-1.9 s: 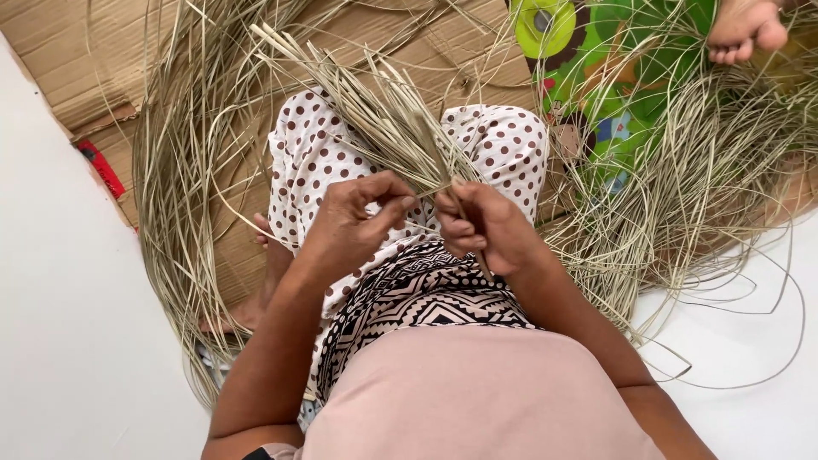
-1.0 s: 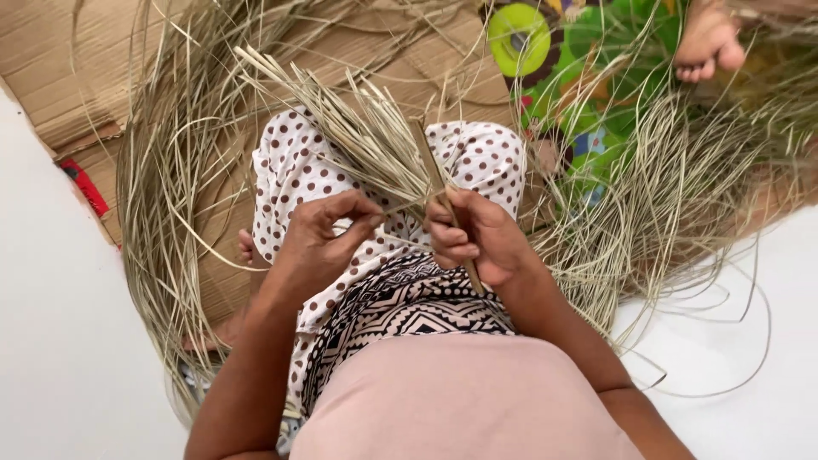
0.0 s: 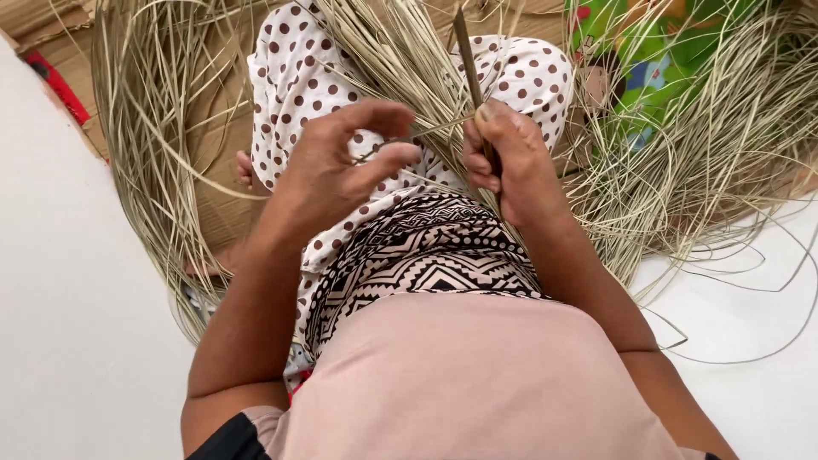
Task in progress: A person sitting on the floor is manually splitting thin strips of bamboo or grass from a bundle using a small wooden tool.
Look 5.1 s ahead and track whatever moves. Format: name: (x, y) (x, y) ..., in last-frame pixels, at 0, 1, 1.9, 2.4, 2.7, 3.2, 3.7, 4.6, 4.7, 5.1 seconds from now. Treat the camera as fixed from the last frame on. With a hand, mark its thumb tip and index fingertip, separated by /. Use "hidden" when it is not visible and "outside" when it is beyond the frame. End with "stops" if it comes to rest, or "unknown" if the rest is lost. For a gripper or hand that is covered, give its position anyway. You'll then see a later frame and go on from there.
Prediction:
flat wooden splitting tool: (481, 109) (423, 119) (476, 112) (457, 122) (454, 127) (431, 113) (479, 79) (439, 118) (445, 123) (447, 108)
thin dried grass strip: (437, 128) (414, 136) (400, 137) (431, 126) (413, 108) (414, 123) (410, 126) (422, 131) (416, 134) (393, 137)
left hand: (409, 148)/(411, 129) (409, 146)/(413, 152) (350, 163)/(360, 163) (413, 137)/(419, 144) (391, 125)/(401, 130) (400, 137)/(411, 140) (370, 166)/(379, 170) (410, 144)/(420, 148) (394, 149)/(404, 153) (347, 165)/(352, 150)
right hand: (481, 106)/(477, 141) (425, 124)/(429, 159) (484, 93)/(483, 130) (458, 108)/(462, 143) (458, 136)/(457, 149) (450, 127)/(424, 90) (478, 82)/(466, 44) (435, 116)/(440, 137) (442, 114)/(453, 134) (443, 104)/(452, 133)

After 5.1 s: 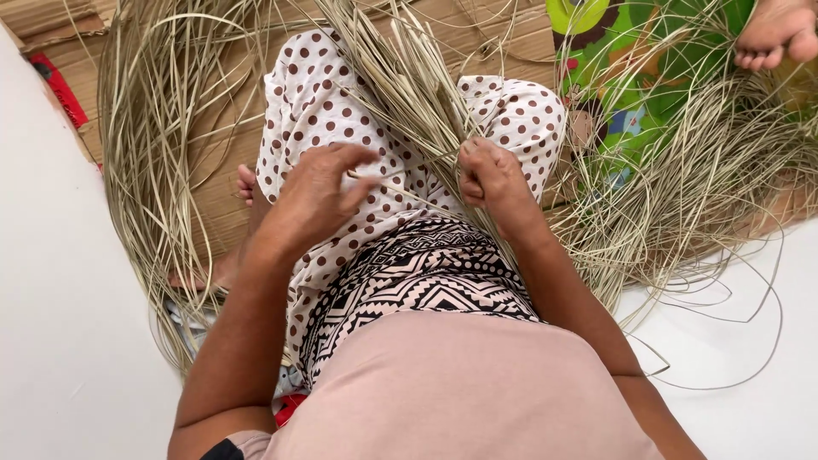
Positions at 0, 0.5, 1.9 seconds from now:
flat wooden splitting tool: (469, 143) (459, 176) (567, 147)
thin dried grass strip: (415, 164) (438, 164) (414, 134)
left hand: (369, 184)/(374, 171) (422, 172)/(431, 178) (378, 159)/(384, 165)
right hand: (466, 140)/(470, 166) (455, 149)/(456, 180) (570, 140)/(538, 131)

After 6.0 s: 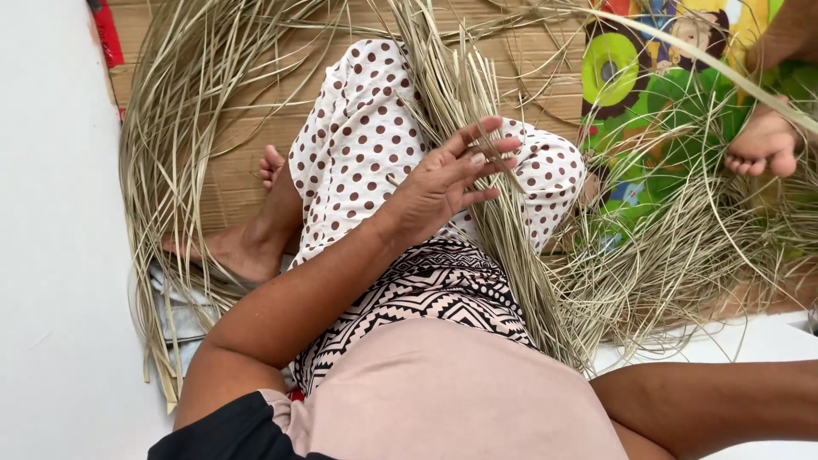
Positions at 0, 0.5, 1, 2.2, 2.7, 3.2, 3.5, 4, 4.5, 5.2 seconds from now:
flat wooden splitting tool: hidden hidden hidden (714, 138) (654, 161) (600, 182) (571, 193) (521, 191) (494, 188) (544, 201)
thin dried grass strip: (677, 49) (476, 98) (477, 142) (482, 108) (494, 39) (501, 108) (522, 134) (513, 108) (507, 164) (483, 198)
left hand: (482, 156)/(496, 121) (417, 127)/(432, 112) (457, 165)/(457, 172) (365, 109)/(366, 112) (230, 62)/(236, 63) (439, 106)/(447, 111) (469, 152)/(473, 154) (474, 154)/(473, 152) (481, 182)/(481, 186) (410, 212)/(408, 214)

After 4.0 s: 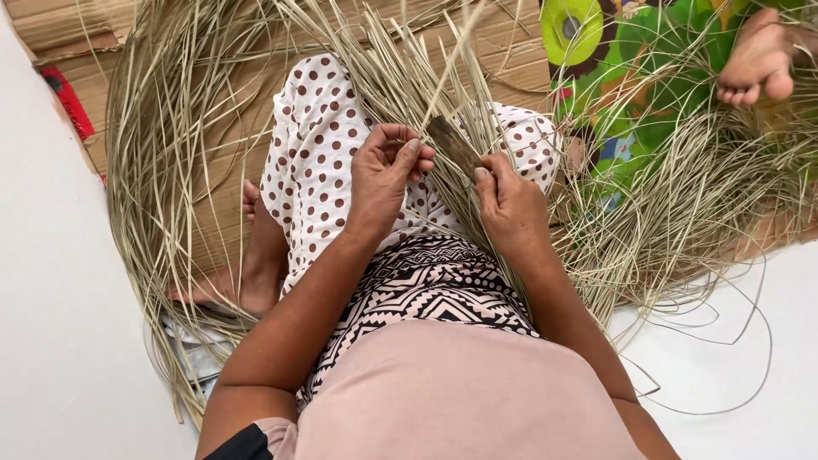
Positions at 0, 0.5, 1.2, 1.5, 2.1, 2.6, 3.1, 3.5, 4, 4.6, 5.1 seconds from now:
flat wooden splitting tool: (473, 166) (445, 169) (498, 171) (490, 179) (466, 163) (459, 204) (542, 181) (508, 207) (478, 164) (487, 166) (545, 136)
thin dried grass strip: (442, 83) (452, 142) (434, 182) (439, 173) (457, 171) (448, 190) (467, 181) (460, 174) (448, 175) (449, 187) (486, 174)
left hand: (415, 140)/(414, 137) (430, 166)/(431, 170) (364, 213)/(363, 215) (301, 207)/(303, 198) (458, 175)/(463, 178) (439, 195)/(439, 205) (408, 201)/(410, 212) (428, 168)/(434, 178) (426, 191)/(434, 197) (424, 206)/(420, 179) (455, 204)/(464, 198)
right hand: (479, 169)/(475, 170) (435, 160)/(442, 189) (509, 146)/(504, 183) (502, 151)/(496, 192) (467, 166)/(468, 196) (466, 175)/(465, 214) (552, 159)/(537, 196) (514, 209)/(493, 199) (476, 172)/(459, 141) (491, 169)/(474, 139) (517, 131)/(502, 127)

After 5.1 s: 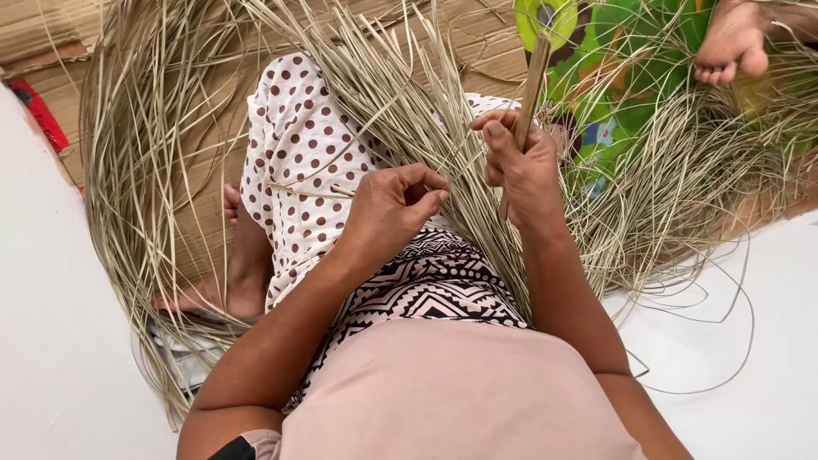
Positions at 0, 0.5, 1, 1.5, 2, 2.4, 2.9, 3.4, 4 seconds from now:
flat wooden splitting tool: (524, 125) (532, 128) (467, 167) (468, 167) (465, 178) (475, 173) (476, 169) (468, 177) (471, 174)
thin dried grass strip: (468, 166) (462, 144) (429, 163) (431, 170) (433, 175) (439, 165) stops
left hand: (437, 198)/(446, 191) (434, 167)/(434, 165) (412, 145)/(428, 153) (424, 168)/(426, 158) (429, 160)/(433, 159) (433, 152)/(436, 145) (434, 162)/(440, 152) stops
right hand: (496, 121)/(481, 119) (501, 111)/(489, 120) (433, 172)/(432, 179) (435, 178)/(439, 192) (435, 184)/(435, 198) (446, 175)/(445, 184) (444, 170)/(445, 185) (438, 179)/(442, 193) (441, 176)/(445, 191)

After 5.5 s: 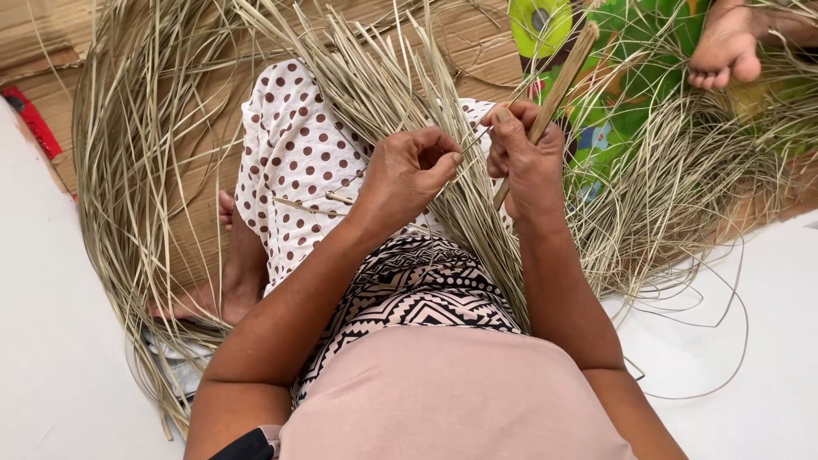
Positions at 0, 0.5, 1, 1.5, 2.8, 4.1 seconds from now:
flat wooden splitting tool: (546, 115) (532, 179) (448, 162) (464, 172) (458, 159) (464, 180)
thin dried grass strip: (474, 138) (462, 128) (443, 156) (444, 175) (459, 167) (428, 147)
left hand: (452, 162)/(459, 162) (422, 148)/(433, 148) (425, 163)/(429, 163) (420, 190)/(427, 191) (446, 179)/(453, 178) (404, 165)/(409, 172)
right hand: (505, 106)/(497, 118) (533, 162)/(508, 176) (449, 161)/(443, 171) (468, 156)/(458, 178) (457, 170)/(448, 176) (472, 189)/(443, 153)

